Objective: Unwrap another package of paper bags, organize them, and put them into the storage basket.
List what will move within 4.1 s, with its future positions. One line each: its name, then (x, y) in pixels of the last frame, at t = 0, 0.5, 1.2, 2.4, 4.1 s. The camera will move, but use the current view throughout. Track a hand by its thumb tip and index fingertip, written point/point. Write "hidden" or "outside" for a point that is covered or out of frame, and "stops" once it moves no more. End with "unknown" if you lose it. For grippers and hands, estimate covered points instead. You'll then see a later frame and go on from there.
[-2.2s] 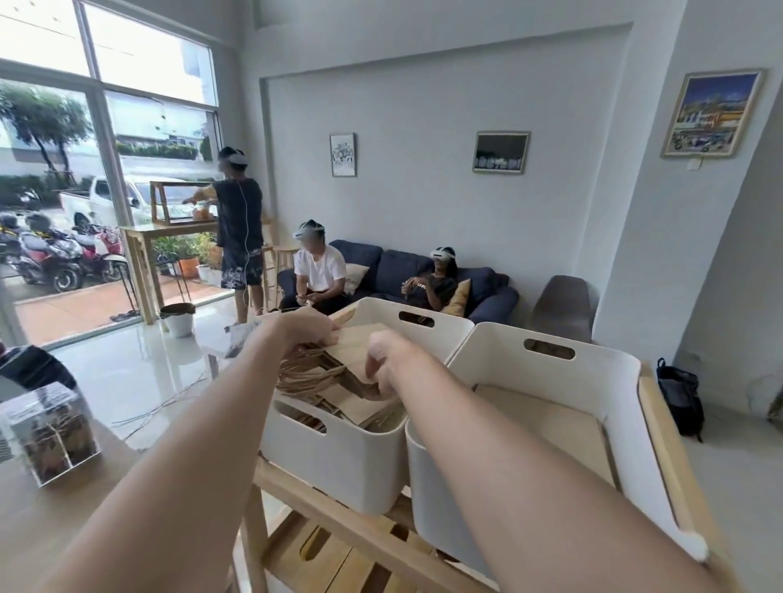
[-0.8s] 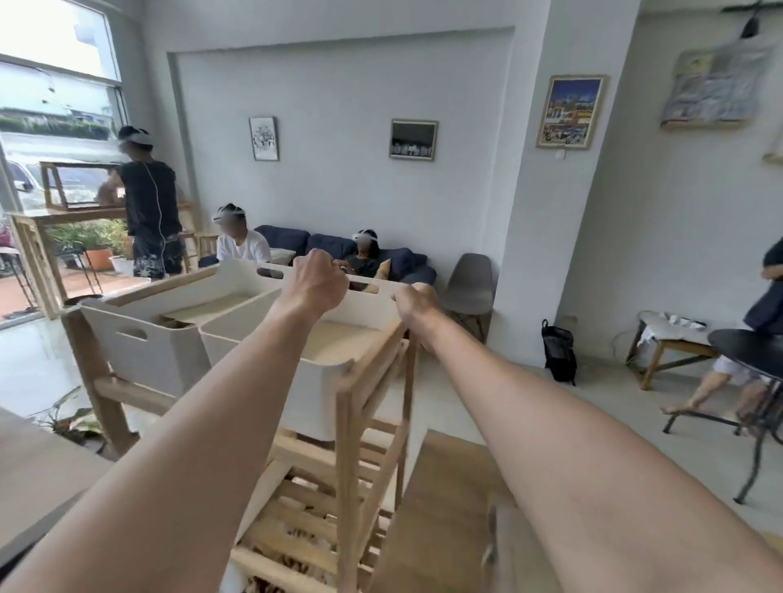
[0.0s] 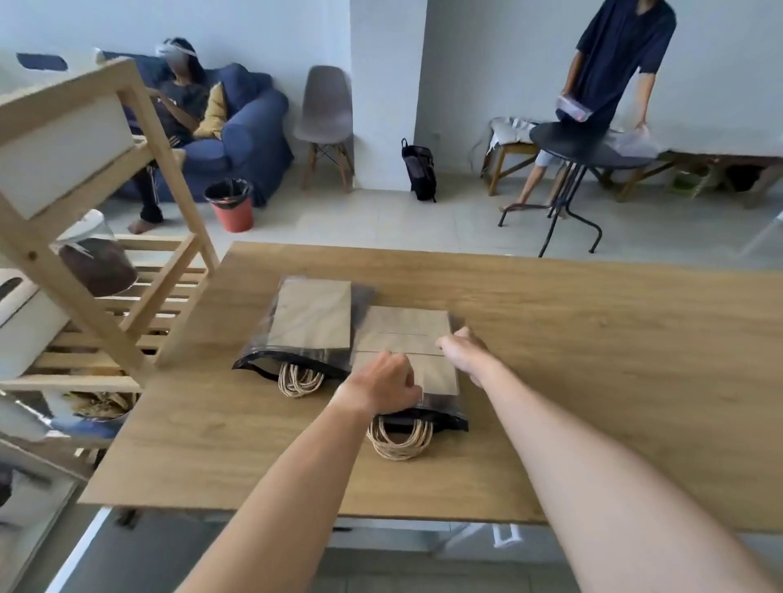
stack of wide brown paper bags: (410, 355) (403, 366) (390, 405) (389, 404) (391, 419)
clear zip package of large paper bags: (407, 357) (403, 362) (395, 390) (394, 386) (406, 369)
left hand: (414, 385)/(405, 391) (411, 427)/(405, 425) (369, 486)/(379, 477) (380, 469)/(375, 474) (389, 499)/(380, 498)
right hand: (439, 343)/(452, 342) (453, 415)/(455, 423) (422, 434)/(397, 469) (445, 434)/(439, 442) (425, 430)/(388, 428)

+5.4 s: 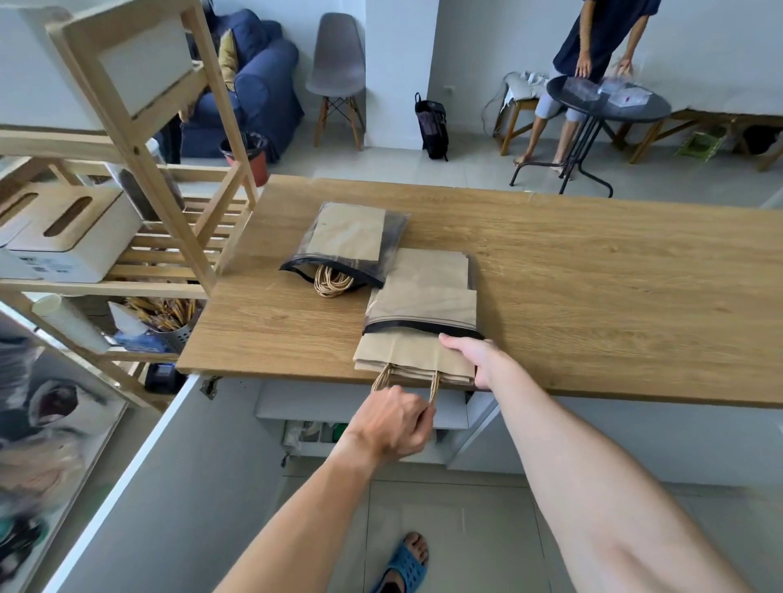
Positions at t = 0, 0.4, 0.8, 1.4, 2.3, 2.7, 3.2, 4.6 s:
stack of wide brown paper bags: (418, 335) (415, 339) (415, 350) (408, 345) (453, 346) (458, 324) (459, 300) (411, 263)
clear zip package of large paper bags: (425, 293) (423, 294) (425, 310) (424, 304) (464, 277) (497, 271) (508, 269) (508, 269)
left hand: (430, 402)/(412, 421) (429, 392)/(402, 420) (433, 403)/(429, 371) (404, 378)/(423, 350) (441, 386)/(472, 352) (445, 347)/(472, 324) (474, 321)/(452, 301) (409, 230)/(412, 228)
right hand: (433, 341)/(460, 348) (434, 345)/(438, 348) (433, 367)/(442, 366) (454, 338)/(432, 350) (497, 312)/(490, 320) (507, 307)/(499, 307) (462, 285)/(461, 281) (407, 207)/(396, 228)

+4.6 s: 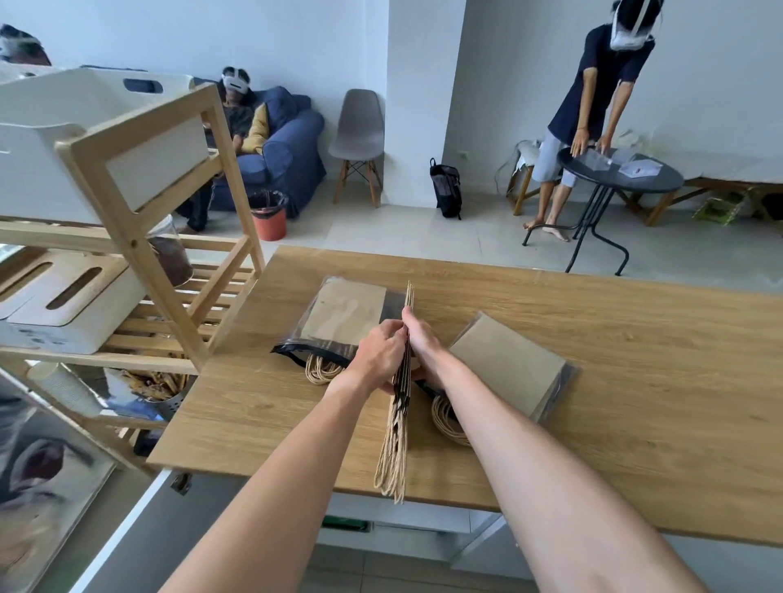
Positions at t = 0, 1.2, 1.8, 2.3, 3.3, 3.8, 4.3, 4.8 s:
stack of wide brown paper bags: (404, 361) (404, 362) (405, 364) (404, 352) (404, 362) (384, 353) (378, 354) (355, 360)
left hand: (402, 329)/(406, 322) (394, 332)/(409, 308) (413, 340)/(394, 303) (402, 337)/(404, 307) (373, 376)/(394, 372) (363, 363)/(357, 343) (332, 355)/(327, 338) (307, 386)/(307, 359)
right hand: (401, 303)/(391, 319) (414, 301)/(400, 323) (411, 301)/(412, 329) (408, 307)/(399, 336) (414, 340)/(424, 333) (432, 349)/(417, 365) (451, 308)/(441, 319) (406, 315)/(399, 333)

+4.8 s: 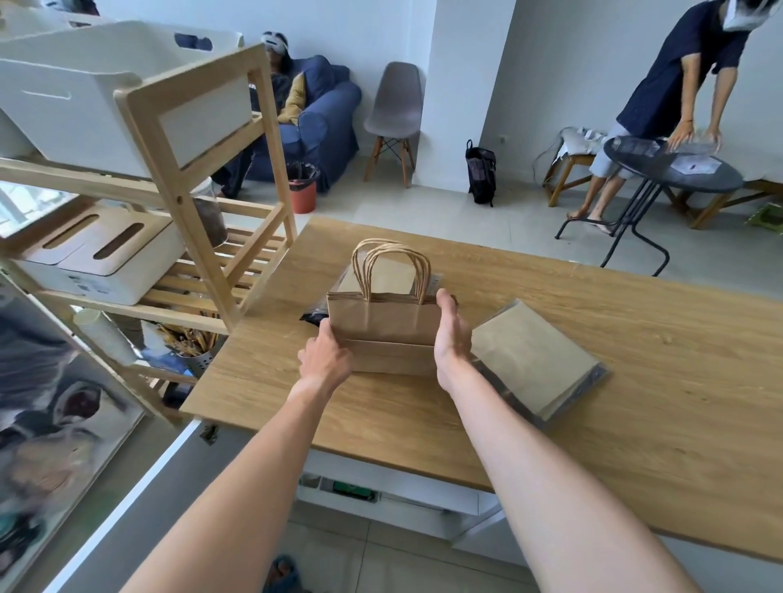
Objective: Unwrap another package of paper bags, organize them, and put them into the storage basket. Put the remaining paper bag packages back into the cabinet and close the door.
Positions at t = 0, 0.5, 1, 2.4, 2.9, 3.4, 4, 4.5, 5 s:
stack of wide brown paper bags: (384, 334) (380, 346) (402, 319) outside (97, 29) (112, 78) (94, 61) hidden hidden
clear zip package of small paper bags: (379, 276) (379, 276) (379, 276) (379, 276) (379, 276) (379, 276) (379, 276) (379, 276) (371, 297)
left hand: (335, 355)/(336, 329) (330, 315)/(354, 325) (353, 322)/(372, 326) outside (74, 42)/(88, 49) (95, 97)/(106, 103) outside (344, 266)/(336, 268) (357, 312)/(341, 319)
right hand: (441, 293)/(430, 311) (449, 303)/(440, 343) (452, 322)/(425, 328) outside (164, 76)/(154, 73) (151, 106)/(174, 105) (326, 90)/(357, 85) (407, 305)/(419, 311) (378, 316)/(399, 327)

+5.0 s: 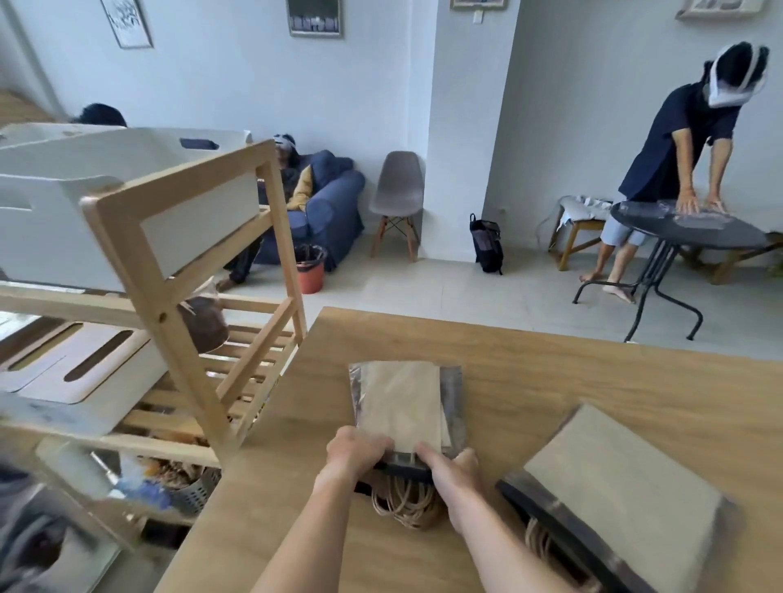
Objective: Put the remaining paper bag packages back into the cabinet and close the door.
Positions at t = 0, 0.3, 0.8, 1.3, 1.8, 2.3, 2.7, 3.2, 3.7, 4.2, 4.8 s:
clear zip package of small paper bags: (405, 418) (407, 459) outside outside outside outside outside outside outside stops
left hand: (388, 439)/(366, 446) (393, 466)/(358, 476) (371, 592)/(341, 584) outside outside outside outside/(309, 591) outside/(293, 587) outside (512, 590)/(509, 582) (562, 476)/(529, 461)
right hand: (416, 443)/(443, 454) (433, 504)/(449, 500) outside outside outside outside outside outside outside outside (652, 511)/(703, 535)

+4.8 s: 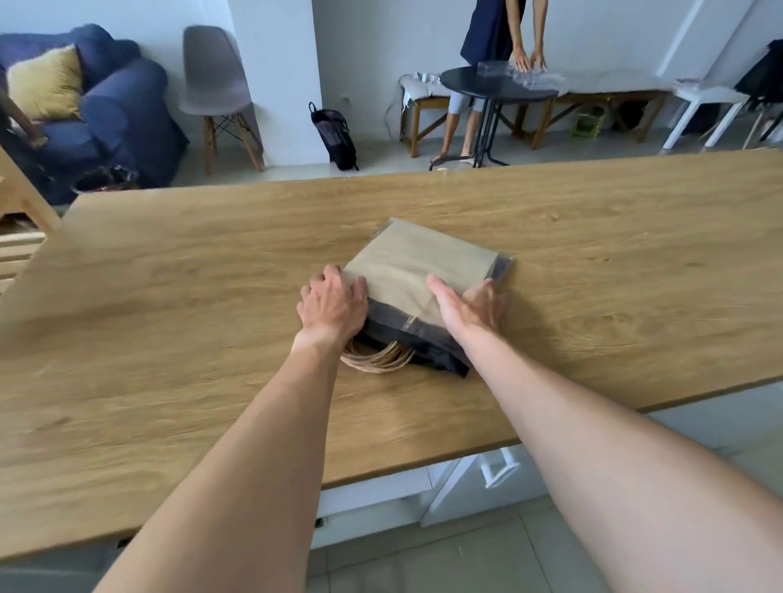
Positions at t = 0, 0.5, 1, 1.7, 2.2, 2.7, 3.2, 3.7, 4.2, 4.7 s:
clear zip package of large paper bags: (416, 287) (403, 362) outside (301, 542) (308, 516) (313, 497) (302, 472) stops
white cabinet door: (55, 569) (55, 569) (55, 569) (55, 569) (55, 569) (55, 569) (55, 569) (55, 569) hidden outside
left hand: (360, 276)/(336, 278) (359, 374)/(329, 359) outside (273, 576)/(236, 573) unknown
right hand: (433, 275)/(479, 286) (419, 378)/(474, 393) outside (322, 564)/(377, 529) unknown

